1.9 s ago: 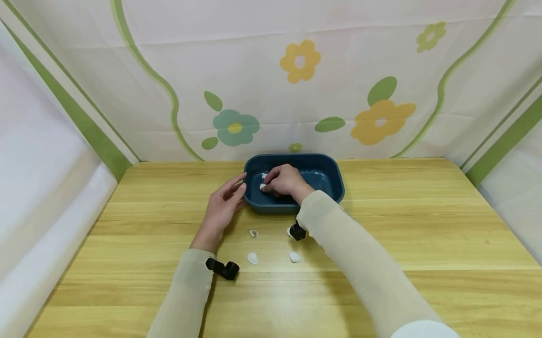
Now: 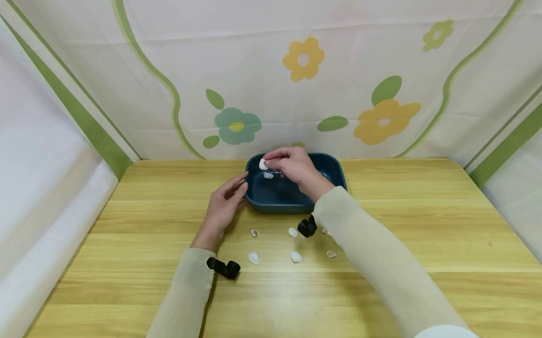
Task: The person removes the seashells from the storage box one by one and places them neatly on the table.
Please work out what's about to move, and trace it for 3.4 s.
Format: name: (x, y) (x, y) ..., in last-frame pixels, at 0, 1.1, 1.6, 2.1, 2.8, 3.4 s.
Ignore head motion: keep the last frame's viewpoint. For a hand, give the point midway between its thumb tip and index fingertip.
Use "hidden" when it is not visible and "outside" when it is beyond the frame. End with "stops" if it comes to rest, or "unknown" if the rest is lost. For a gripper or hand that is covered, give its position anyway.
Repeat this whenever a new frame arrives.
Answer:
white ribbed seashell: (263, 164) (264, 271) (254, 290) stops
right hand: (263, 161) (263, 271) (252, 291) (251, 290) (251, 295) unknown

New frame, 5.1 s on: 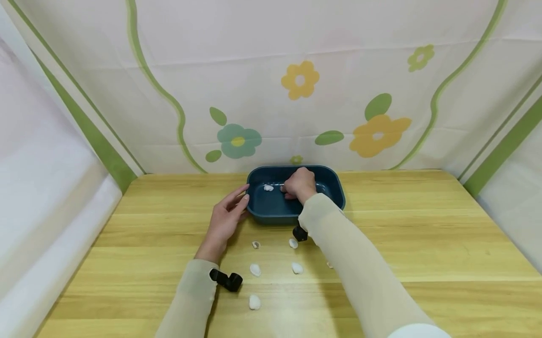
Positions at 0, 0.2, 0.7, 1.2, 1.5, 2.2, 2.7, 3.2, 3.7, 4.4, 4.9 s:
tiny speckled seashell: (282, 188) (282, 189) (282, 189) (282, 188) (282, 187) (283, 180) (285, 194) (287, 220) (289, 244) (296, 282) (298, 289)
right hand: (284, 190) (284, 190) (285, 189) (289, 187) (287, 188) (283, 180) (286, 195) (288, 223) (291, 249) (297, 287) (298, 294)

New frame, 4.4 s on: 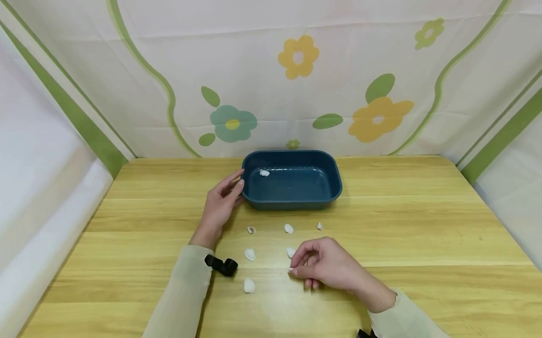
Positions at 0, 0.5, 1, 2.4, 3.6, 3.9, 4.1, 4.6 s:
right hand: (292, 275) (293, 282) (295, 284) (292, 280) (295, 200) (281, 172) (274, 168) unknown

